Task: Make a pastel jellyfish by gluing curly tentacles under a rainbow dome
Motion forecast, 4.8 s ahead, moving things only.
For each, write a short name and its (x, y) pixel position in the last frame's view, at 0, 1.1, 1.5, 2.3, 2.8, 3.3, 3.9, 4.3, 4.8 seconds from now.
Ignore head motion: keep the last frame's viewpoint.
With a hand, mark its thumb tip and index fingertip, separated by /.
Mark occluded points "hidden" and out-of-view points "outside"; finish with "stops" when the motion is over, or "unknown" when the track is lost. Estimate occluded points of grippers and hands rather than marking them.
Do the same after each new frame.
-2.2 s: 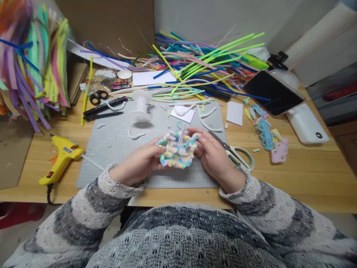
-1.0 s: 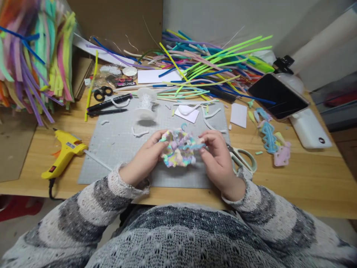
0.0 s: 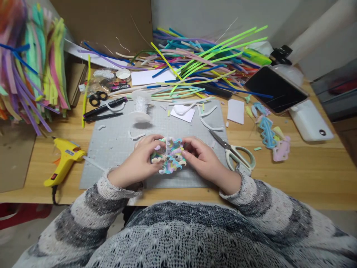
left hand: (165, 162)/(167, 151) (166, 158)/(164, 156) (166, 159)/(165, 156) (164, 157)/(164, 155) (163, 155)/(163, 154) (164, 153)/(164, 152) stops
right hand: (182, 152)/(177, 144) (181, 153)/(176, 143) (181, 153)/(176, 144) (190, 160)/(188, 150) (166, 162)/(163, 156) (166, 162)/(162, 158) (172, 164)/(170, 163) (175, 161)/(173, 161) (173, 162)/(170, 161)

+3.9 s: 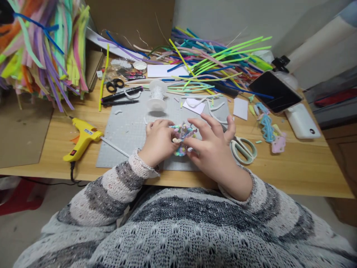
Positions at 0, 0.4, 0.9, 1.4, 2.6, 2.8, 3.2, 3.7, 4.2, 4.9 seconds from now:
right hand: (187, 147)/(185, 145) (190, 144)/(188, 144) (188, 145)/(185, 144) (203, 146)/(198, 129) (197, 157)/(191, 156) unknown

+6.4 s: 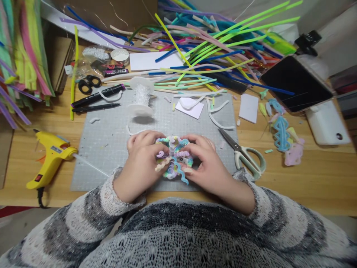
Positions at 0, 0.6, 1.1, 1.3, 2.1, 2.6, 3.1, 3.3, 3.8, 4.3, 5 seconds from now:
right hand: (179, 164)/(179, 157) (180, 162)/(181, 159) (179, 162)/(181, 161) (179, 163)/(181, 161) (200, 173)/(191, 163) (204, 179)/(183, 153) (214, 167)/(194, 163) (214, 165)/(191, 147) (197, 203)/(174, 111) (171, 160)/(152, 119) (216, 134)/(201, 130)

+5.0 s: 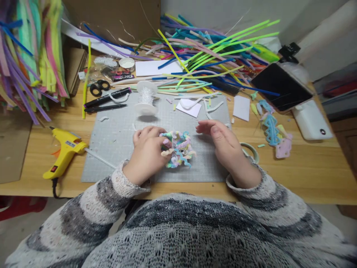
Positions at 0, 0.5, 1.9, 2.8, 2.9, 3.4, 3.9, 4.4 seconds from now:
pastel rainbow pipe-cleaner jellyfish: (177, 149) (176, 149) (184, 145) stops
left hand: (170, 151)/(169, 151) (164, 159)/(168, 135) (174, 149)/(178, 143) (181, 153)/(186, 145) (181, 154)/(185, 147) (179, 152)/(185, 143) (182, 153)/(186, 147) (184, 156)/(183, 151)
right hand: (211, 127)/(199, 125) (200, 134)/(196, 136) (195, 162)/(185, 153) stops

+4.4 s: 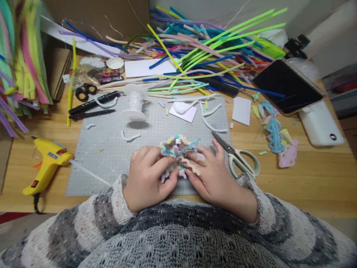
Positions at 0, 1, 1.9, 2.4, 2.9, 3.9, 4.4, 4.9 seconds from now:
left hand: (176, 169)/(175, 163) (175, 172)/(176, 161) (152, 155)/(161, 135) (155, 154)/(159, 144) unknown
right hand: (187, 171)/(178, 162) (187, 170)/(179, 163) (191, 167)/(186, 162) (208, 173)/(203, 174) (195, 175)/(188, 170) (188, 167)/(180, 157) stops

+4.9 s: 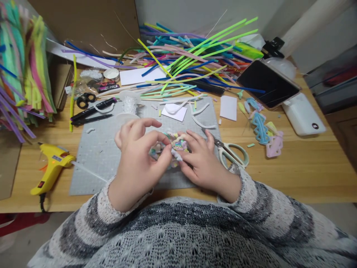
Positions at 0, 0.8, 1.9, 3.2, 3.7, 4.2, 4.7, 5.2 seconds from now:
pastel rainbow pipe-cleaner jellyfish: (170, 150) (168, 149) (167, 152) (169, 166) (166, 138) (165, 143) (166, 142) (168, 144)
left hand: (166, 144)/(167, 145) (160, 158)/(162, 142) (165, 160)/(169, 144) (151, 179)/(149, 158) (149, 123)/(146, 132) (151, 133)/(150, 137) (146, 132)/(147, 138) (156, 141)/(154, 135)
right hand: (178, 162)/(174, 156) (177, 155)/(176, 153) (176, 155)/(175, 152) (192, 180)/(192, 160) (178, 134)/(186, 130) (175, 144)/(182, 135) (178, 143)/(182, 135) (178, 143)/(183, 135)

